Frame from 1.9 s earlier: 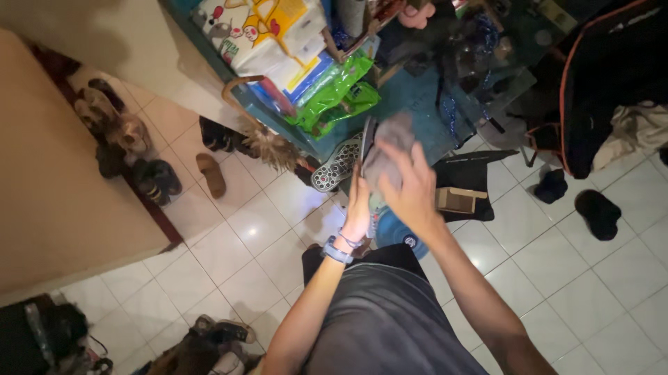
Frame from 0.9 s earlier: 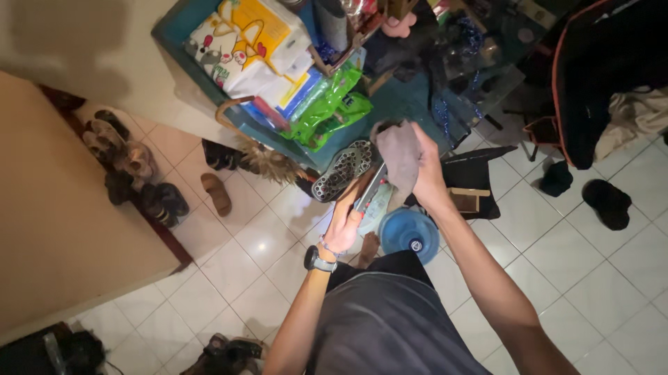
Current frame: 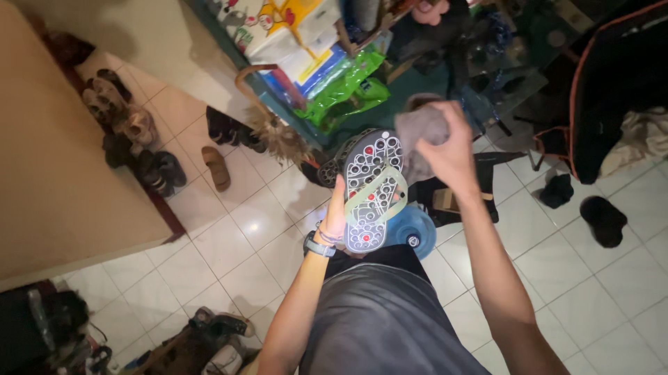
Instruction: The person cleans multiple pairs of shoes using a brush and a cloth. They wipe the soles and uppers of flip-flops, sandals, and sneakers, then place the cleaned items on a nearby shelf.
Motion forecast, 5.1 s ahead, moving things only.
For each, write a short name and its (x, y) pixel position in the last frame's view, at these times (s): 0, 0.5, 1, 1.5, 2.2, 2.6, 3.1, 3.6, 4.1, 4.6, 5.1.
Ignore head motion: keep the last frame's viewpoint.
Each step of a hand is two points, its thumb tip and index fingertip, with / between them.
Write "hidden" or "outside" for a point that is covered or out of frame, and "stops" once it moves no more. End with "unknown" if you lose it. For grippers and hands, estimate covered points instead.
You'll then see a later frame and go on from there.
patterned flip-flop with pale green straps: (372, 191) (366, 192) (379, 188) (387, 178) (386, 176) (383, 186) (357, 185) (338, 186) (331, 197) (394, 186) (392, 188)
patterned flip-flop with pale green straps: (339, 165) (339, 165) (339, 165) (339, 165) (339, 165) (339, 165) (339, 165) (339, 165) (339, 165) (339, 165) (344, 150)
left hand: (337, 173)/(384, 175) (333, 177)/(367, 178) (354, 186)/(373, 182) (365, 194)/(381, 177) (359, 196)/(374, 178) (355, 184)/(375, 177) (322, 164)/(370, 163) (305, 171)/(347, 164) (304, 185)/(337, 176) (367, 167)/(374, 166) (342, 176)/(336, 166)
right hand: (422, 136)/(427, 106) (411, 136)/(412, 127) (404, 143)/(407, 136) (408, 147)/(413, 140) (409, 146)/(412, 141) (410, 145)/(413, 142) (416, 153)/(421, 143) (402, 185)/(403, 179) (399, 184)/(396, 174) (402, 205)/(405, 190) (401, 207)/(408, 194)

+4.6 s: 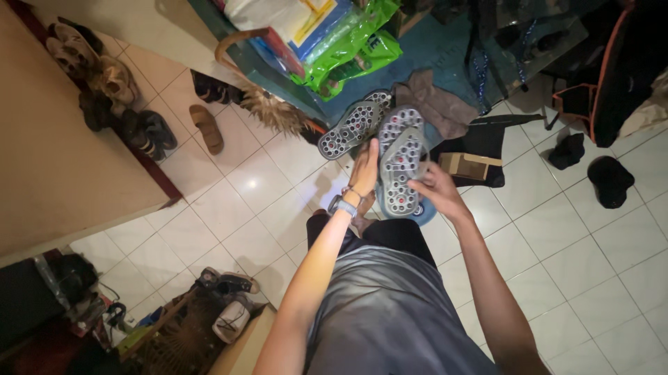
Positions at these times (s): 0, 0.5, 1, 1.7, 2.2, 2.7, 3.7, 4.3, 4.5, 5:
patterned flip-flop with pale green straps: (401, 162) (398, 162) (368, 136) stops
patterned flip-flop with pale green straps: (353, 126) (354, 139) (310, 183) (291, 309) outside outside outside outside outside outside
left hand: (373, 142)/(380, 138) (345, 152)/(338, 141) (331, 198)/(320, 177) (320, 206)/(318, 187) (265, 288)/(256, 259) (243, 320)/(236, 296) (243, 324)/(232, 305) (270, 310)/(263, 293) (274, 307)/(267, 288) (261, 314)/(251, 301)
right hand: (410, 184)/(413, 166) (407, 182)/(415, 168) (361, 153)/(360, 143) (335, 207)/(326, 196) (262, 281)/(261, 271) (243, 308)/(242, 297) (242, 309)/(240, 302) (275, 292)/(274, 284) (277, 294)/(275, 287) (266, 303)/(262, 293)

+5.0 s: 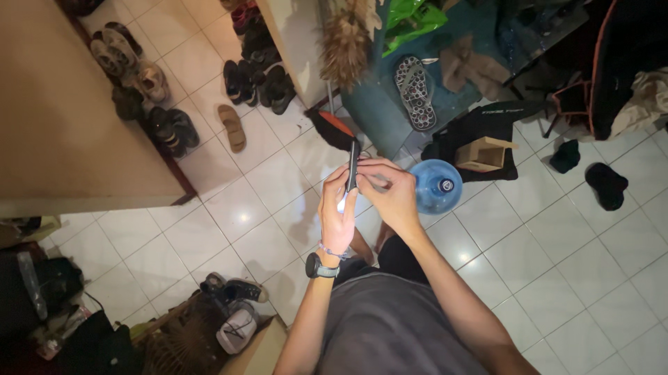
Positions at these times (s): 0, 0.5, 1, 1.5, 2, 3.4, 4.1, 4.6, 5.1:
patterned flip-flop with pale green straps: (415, 94) (415, 94) (415, 94) (415, 94) (415, 94) (415, 94) (415, 94) (419, 89) (432, 75)
patterned flip-flop with pale green straps: (353, 173) (345, 180) (304, 195) (330, 174) (387, 102) (405, 117) (405, 120) (389, 117) (343, 128)
left hand: (355, 191)/(348, 173) (345, 200)/(339, 182) (311, 213)/(299, 198) (328, 187)/(320, 171) (385, 113)/(381, 99) (358, 102)/(359, 96) (360, 105)/(361, 100) (344, 119)/(341, 113) (306, 157)/(301, 153)
right hand: (361, 178)/(359, 167) (352, 181)/(352, 175) (311, 196)/(310, 190) (332, 169)/(332, 163) (393, 101)/(395, 96) (433, 61)/(433, 57) (442, 60)/(438, 54) (428, 95)/(433, 87) (429, 100)/(434, 82)

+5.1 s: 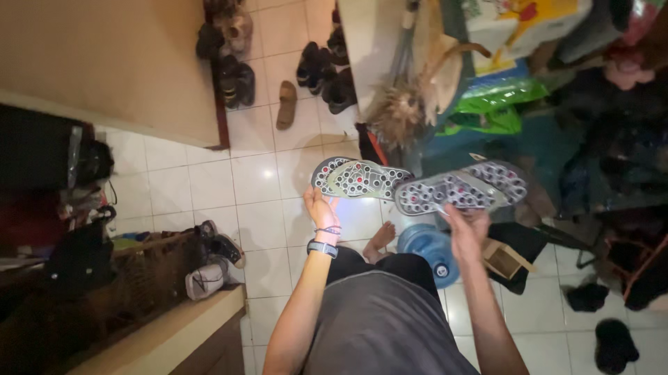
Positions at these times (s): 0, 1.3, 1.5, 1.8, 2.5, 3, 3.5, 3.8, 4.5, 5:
patterned flip-flop with pale green straps: (461, 189) (102, 213) (66, 194) (15, 141) outside outside outside outside outside (10, 230)
patterned flip-flop with pale green straps: (363, 179) (121, 219) (92, 205) (52, 158) outside outside outside outside outside (31, 239)
left hand: (316, 189)/(315, 182) (107, 246)/(96, 247) (88, 226)/(75, 230) (49, 172)/(37, 187) outside outside outside outside outside (27, 229)/(27, 241)
right hand: (448, 207)/(463, 192) (161, 165)/(179, 158) (104, 149)/(113, 142) (67, 100)/(80, 98) (6, 166)/(1, 160) outside outside outside (0, 186)/(5, 188) (38, 217)/(39, 219)

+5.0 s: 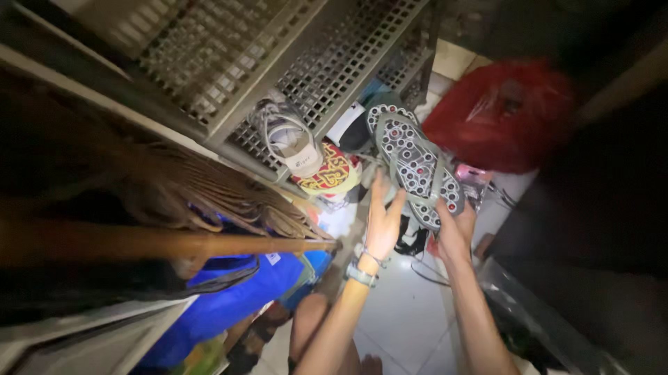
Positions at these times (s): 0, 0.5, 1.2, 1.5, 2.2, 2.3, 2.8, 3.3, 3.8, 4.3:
patterned flip-flop with pale green straps: (420, 171) (357, 135) (356, 124) (349, 130) (326, 67) (326, 67) hidden hidden hidden hidden
patterned flip-flop with pale green straps: (404, 150) (355, 127) (353, 131) (347, 137) hidden hidden hidden hidden hidden hidden
left hand: (402, 191)/(380, 167) (384, 195)/(384, 197) (355, 190)/(329, 159) (357, 191)/(333, 162) (390, 306)/(499, 294) outside unknown
right hand: (438, 199)/(440, 187) (368, 134)/(375, 122) (363, 108)/(367, 107) (355, 115)/(361, 112) (464, 310)/(453, 259) (533, 336)/(508, 298) unknown

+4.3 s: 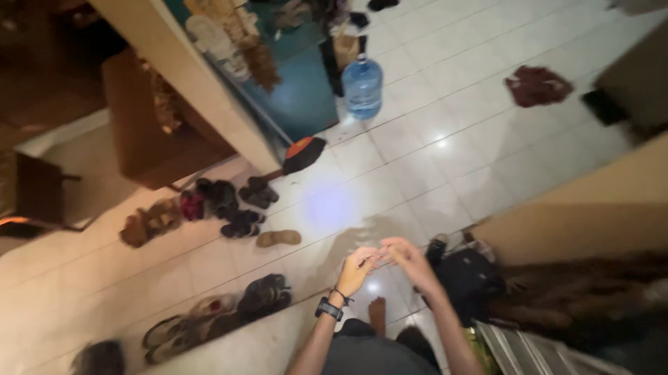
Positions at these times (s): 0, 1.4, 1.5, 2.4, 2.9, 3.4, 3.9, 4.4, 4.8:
gray-brown cloth: hidden (295, 15) (295, 15) (295, 15) outside (286, 18) (298, 33) (287, 21) (287, 21)
small white paper scrap: hidden (281, 32) (281, 32) (281, 32) (285, 33) (301, 68) (313, 84) hidden hidden
left hand: (373, 258)/(377, 255) (331, 76)/(332, 77) (330, 73)/(327, 72) (324, 54)/(311, 55) (290, 35)/(279, 30) (298, 61)/(294, 71) (308, 80)/(306, 84) (323, 98)/(319, 91) (333, 123)/(326, 118)
right hand: (391, 253)/(383, 246) (362, 67)/(358, 69) (357, 61)/(353, 63) (291, 22)/(282, 5) outside (291, 17)/(284, 13) (301, 20)/(289, 20) (328, 71)/(318, 76) (318, 115)/(314, 119)

